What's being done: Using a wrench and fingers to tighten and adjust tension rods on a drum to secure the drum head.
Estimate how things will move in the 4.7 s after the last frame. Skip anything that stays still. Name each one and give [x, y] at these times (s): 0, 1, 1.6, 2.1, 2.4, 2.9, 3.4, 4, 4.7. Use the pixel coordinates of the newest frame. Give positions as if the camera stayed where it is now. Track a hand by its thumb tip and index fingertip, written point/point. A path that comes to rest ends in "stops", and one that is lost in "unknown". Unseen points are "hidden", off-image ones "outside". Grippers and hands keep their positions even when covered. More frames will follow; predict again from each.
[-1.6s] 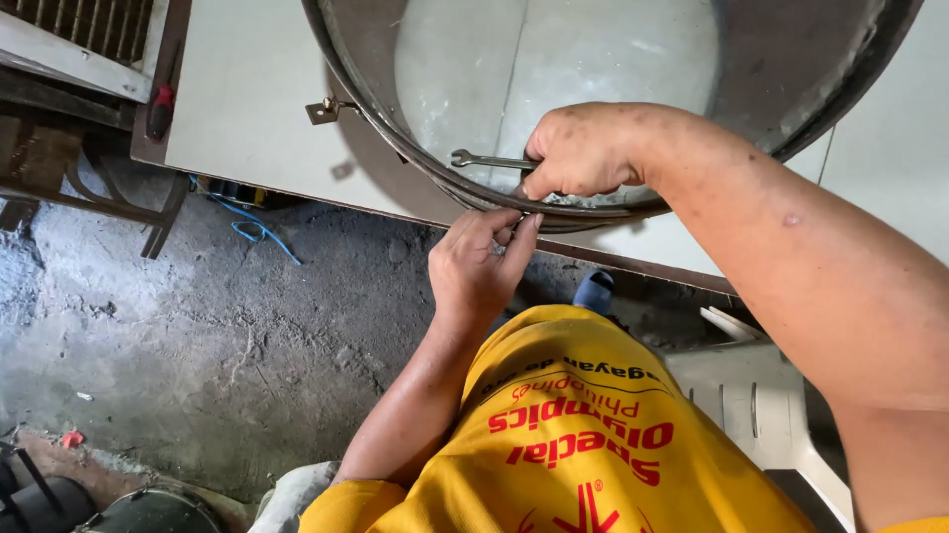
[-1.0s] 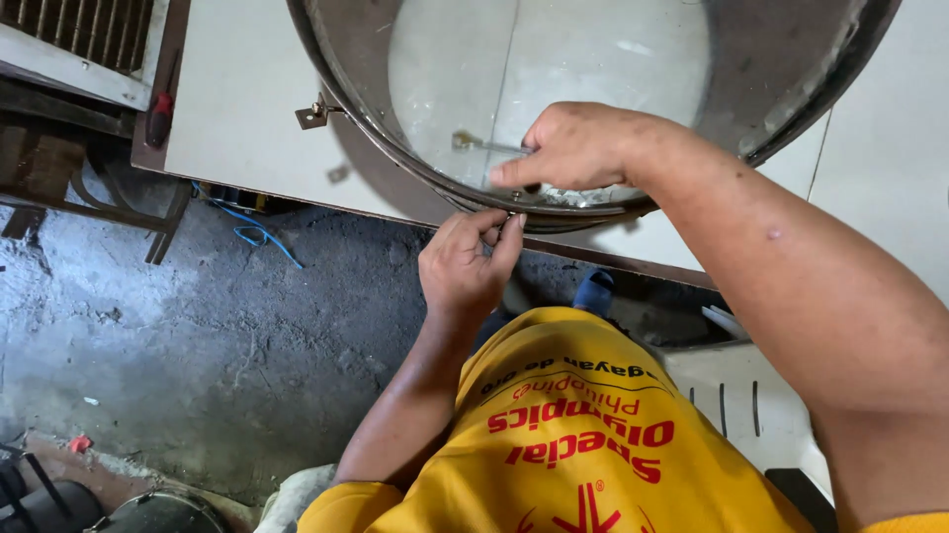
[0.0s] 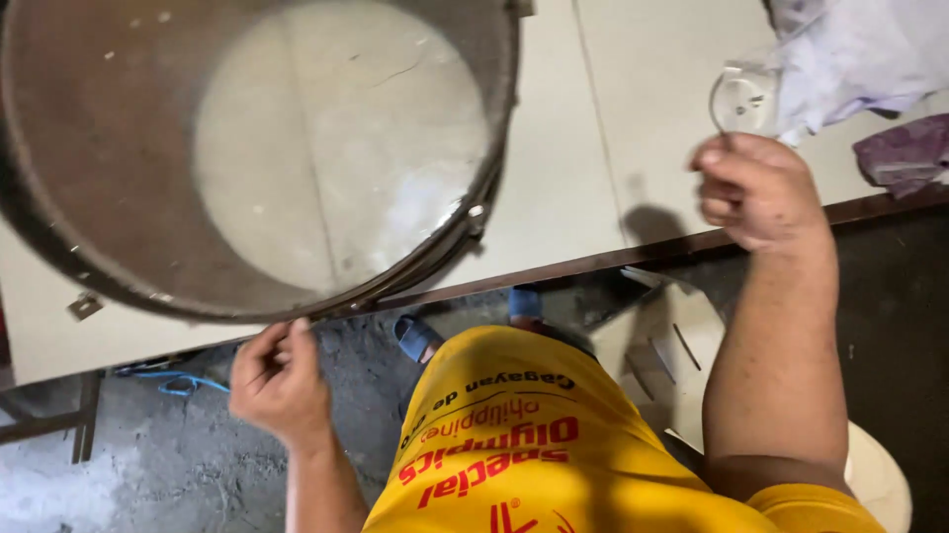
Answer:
silver open-end wrench: [722, 133] hidden [325, 284] [337, 265] [349, 250] [366, 237] [371, 326] [273, 271] [249, 285]
metal tension bolt with bracket: [285, 335] [333, 336] [298, 321] [290, 333] [294, 327] [301, 320] [281, 335] stops
left hand: [296, 323]/[284, 327] [312, 326]/[297, 329] [314, 332]/[292, 310] [303, 335]/[282, 327] [309, 332]/[286, 319] [313, 321]/[292, 320] [276, 351]/[266, 349] [296, 341]/[280, 324] [294, 336]/[269, 329]
right hand: [698, 155]/[698, 162] [733, 147]/[731, 146] [338, 289]/[329, 272] [344, 266]/[345, 251] [368, 253]/[362, 240] [382, 245]/[383, 231] [392, 335]/[377, 311] [283, 295]/[291, 297] [259, 315]/[287, 307]

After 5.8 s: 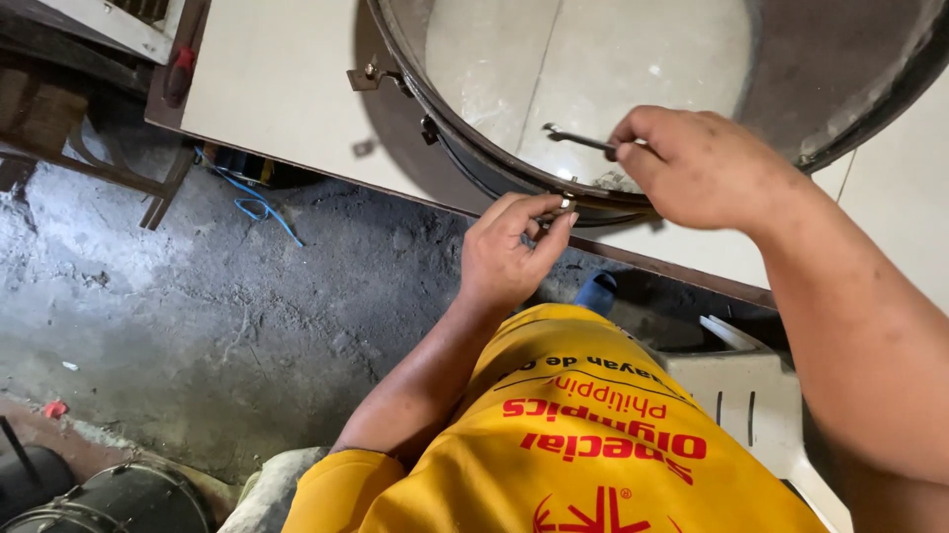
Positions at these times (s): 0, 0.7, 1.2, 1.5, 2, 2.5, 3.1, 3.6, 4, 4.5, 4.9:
silver open-end wrench: [599, 144] [643, 220] [556, 266] [542, 264] [566, 255] [582, 263] [541, 254] [633, 252] [565, 227] [564, 223] [562, 220]
large drum with clear head: [645, 71] [645, 71] [645, 71] [576, 94] [550, 74] [540, 76] [545, 70] [565, 83] [571, 50] outside outside
metal tension bolt with bracket: [565, 204] [558, 200] [560, 208] [560, 207] [561, 205] [556, 205] [562, 207] [559, 212] [542, 196] [552, 188] [548, 191]
left hand: [568, 220]/[562, 202] [549, 237]/[531, 215] [533, 187]/[564, 163] [543, 191]/[567, 171] [531, 189]/[568, 173] [534, 186]/[571, 170] [536, 193]/[574, 173] [537, 193]/[570, 175] [524, 190]/[569, 179] [511, 181]/[571, 177] [494, 181]/[571, 169]
right hand: [623, 147]/[618, 154] [667, 230]/[654, 241] [558, 288]/[543, 289] [536, 286]/[523, 282] [561, 274]/[552, 268] [590, 280]/[584, 288] [525, 268]/[512, 275] [602, 263]/[607, 274] [552, 202]/[567, 212] stops

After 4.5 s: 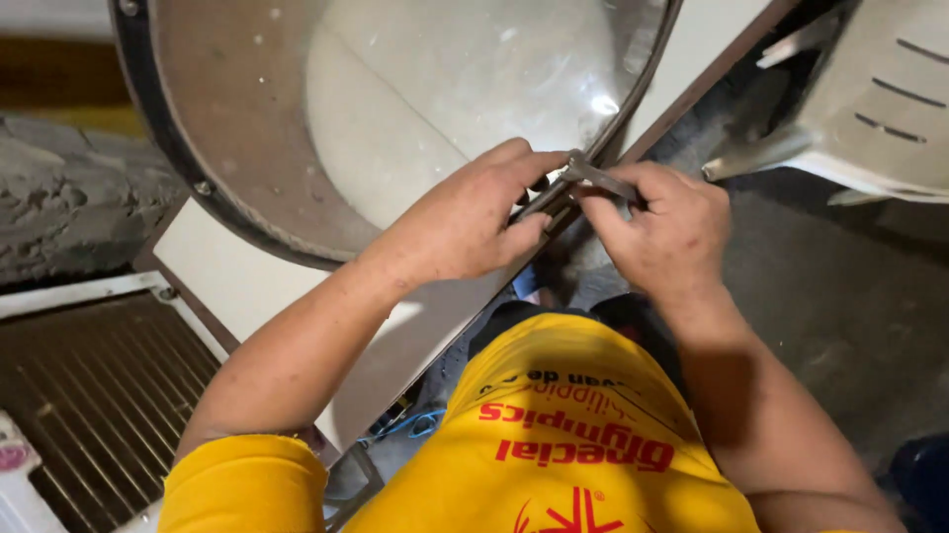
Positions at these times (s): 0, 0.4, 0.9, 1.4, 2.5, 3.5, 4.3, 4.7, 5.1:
silver open-end wrench: [612, 184] [608, 184] [589, 184] [582, 165] [627, 212] [602, 222] [645, 144] [669, 164] [621, 217]
large drum with clear head: [393, 96] [378, 87] [383, 31] outside [384, 106] [387, 113] [410, 125] [406, 121] [403, 123]
left hand: [545, 220]/[572, 158] [536, 237]/[563, 153] [540, 217]/[556, 158] [538, 204]/[555, 145] [541, 204]/[553, 159] [540, 208]/[552, 159] [541, 207]/[559, 147] stops
right hand: [588, 183]/[599, 182] [592, 185]/[600, 180] [571, 192]/[589, 178] [570, 181]/[577, 176] [640, 230]/[618, 226] [606, 243]/[593, 239] [667, 141]/[658, 167] [682, 180]/[674, 190] [629, 232]/[617, 242]

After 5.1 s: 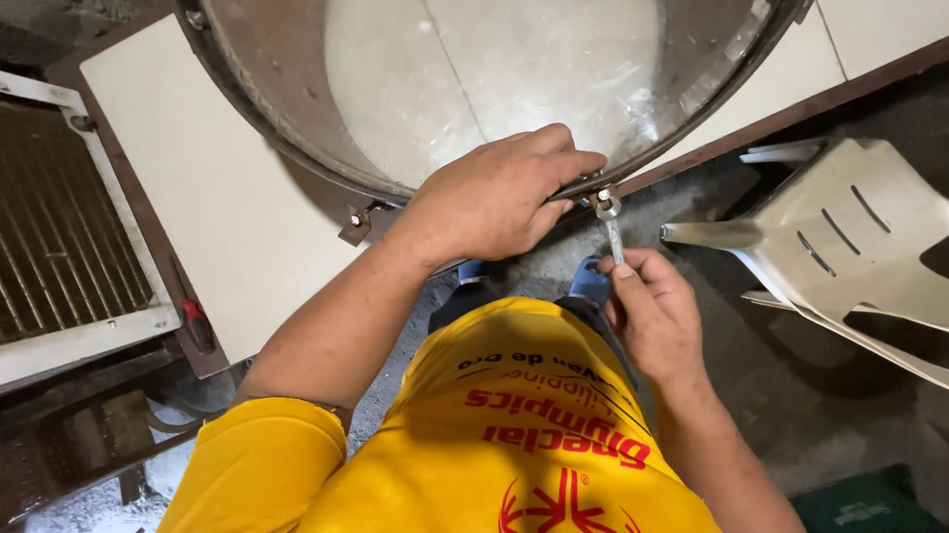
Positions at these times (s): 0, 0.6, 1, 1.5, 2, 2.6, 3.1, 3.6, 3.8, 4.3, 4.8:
silver open-end wrench: [617, 249] [604, 249] [580, 247] [647, 220] [659, 235] [599, 251] [601, 253] [620, 234] [636, 198] [683, 193] [597, 219]
large drum with clear head: [486, 71] [489, 68] [500, 69] [505, 74] [476, 72] [452, 67] [458, 65] [456, 66] [460, 68] [482, 60] [456, 36]
right hand: [619, 265]/[603, 270] [598, 263]/[588, 267] [567, 254]/[563, 256] [653, 234]/[629, 239] [666, 242]/[650, 256] [597, 262]/[576, 278] [596, 264]/[577, 274] [619, 251]/[603, 259] [656, 211]/[645, 230] [681, 214]/[660, 195] [599, 200]/[606, 199]

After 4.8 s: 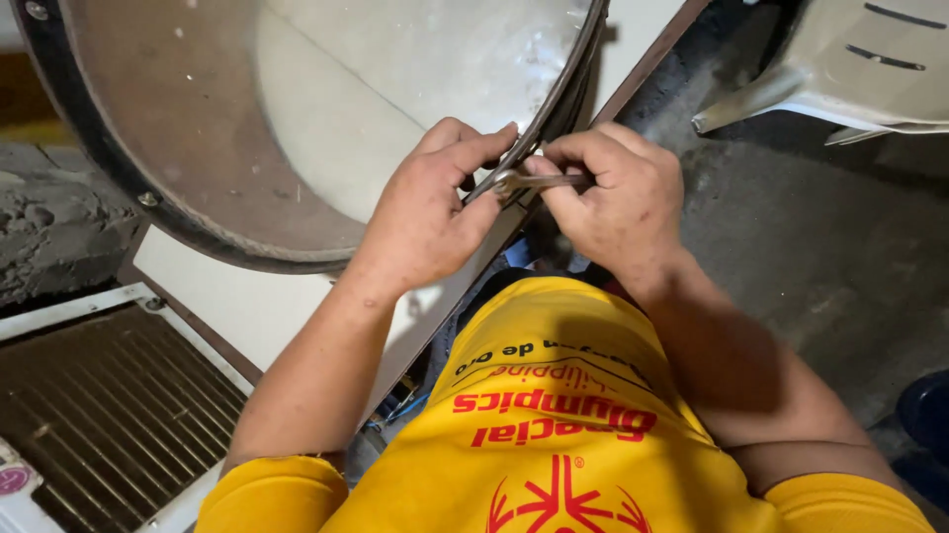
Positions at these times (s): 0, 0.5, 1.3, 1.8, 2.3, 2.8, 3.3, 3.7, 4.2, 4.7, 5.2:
silver open-end wrench: [549, 181] [547, 167] [629, 106] [525, 110] [521, 95] [596, 122] [568, 140] [566, 143] [603, 155] [622, 173] [590, 143]
large drum with clear head: [311, 101] [288, 109] [294, 110] [351, 98] [349, 101] [329, 94] [327, 101] [327, 108] [309, 110] [287, 110] [284, 126]
metal tension bolt with bracket: [531, 160] [516, 172] [539, 153] [539, 153] [539, 153] [558, 148] [537, 146] [527, 152] stops
left hand: [489, 194]/[517, 128] [502, 192]/[512, 124] [491, 191]/[510, 124] [483, 212]/[486, 172] [462, 204]/[474, 203] [493, 176]/[508, 139] [509, 170]/[517, 126] [503, 175]/[506, 131] [504, 173]/[510, 124] [512, 171]/[512, 112] [509, 175]/[517, 114]
right hand: [540, 161]/[547, 157] [545, 165]/[539, 145] [648, 136]/[623, 107] [549, 86]/[528, 82] [534, 63]/[515, 86] [648, 95]/[650, 94] [535, 145]/[539, 127] [544, 140]/[552, 130] [617, 173]/[606, 164] [652, 203]/[615, 161] [620, 157]/[586, 185]

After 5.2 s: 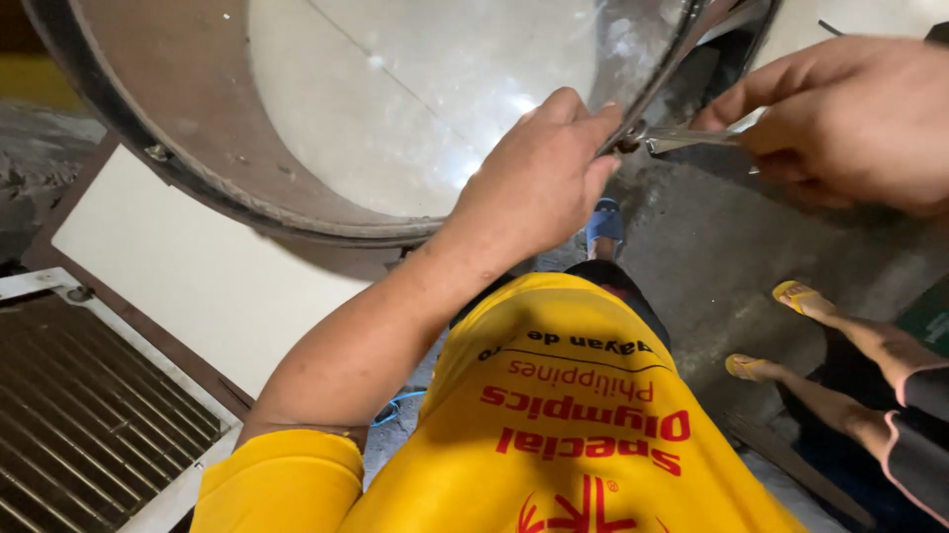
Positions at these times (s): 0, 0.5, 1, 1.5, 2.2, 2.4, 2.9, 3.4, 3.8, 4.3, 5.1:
silver open-end wrench: [709, 136] [685, 118] [630, 169] [682, 193] [700, 141] [694, 143] [623, 150] [603, 178] [618, 209] [610, 192] [595, 179]
large drum with clear head: [368, 89] [357, 94] [348, 81] [354, 85] [341, 82] [340, 83] [342, 86] [350, 76] [353, 69] [346, 62] [342, 70]
left hand: [615, 162]/[619, 105] [607, 162]/[618, 107] [614, 164]/[628, 108] [614, 158]/[612, 113] [612, 161]/[610, 115] [609, 161]/[615, 118] [574, 159]/[623, 121] [576, 196]/[599, 118] [579, 180]/[602, 113] [578, 190]/[602, 113] [582, 175]/[605, 99]
right hand: [743, 150]/[696, 176] [730, 108]/[687, 117] [614, 269]/[625, 177] [709, 227]/[672, 183] [757, 161]/[705, 141] [735, 148]/[691, 143] [617, 228]/[606, 176] [569, 240]/[579, 193] [610, 245]/[590, 229] [594, 213]/[581, 239] [559, 208]/[543, 224]

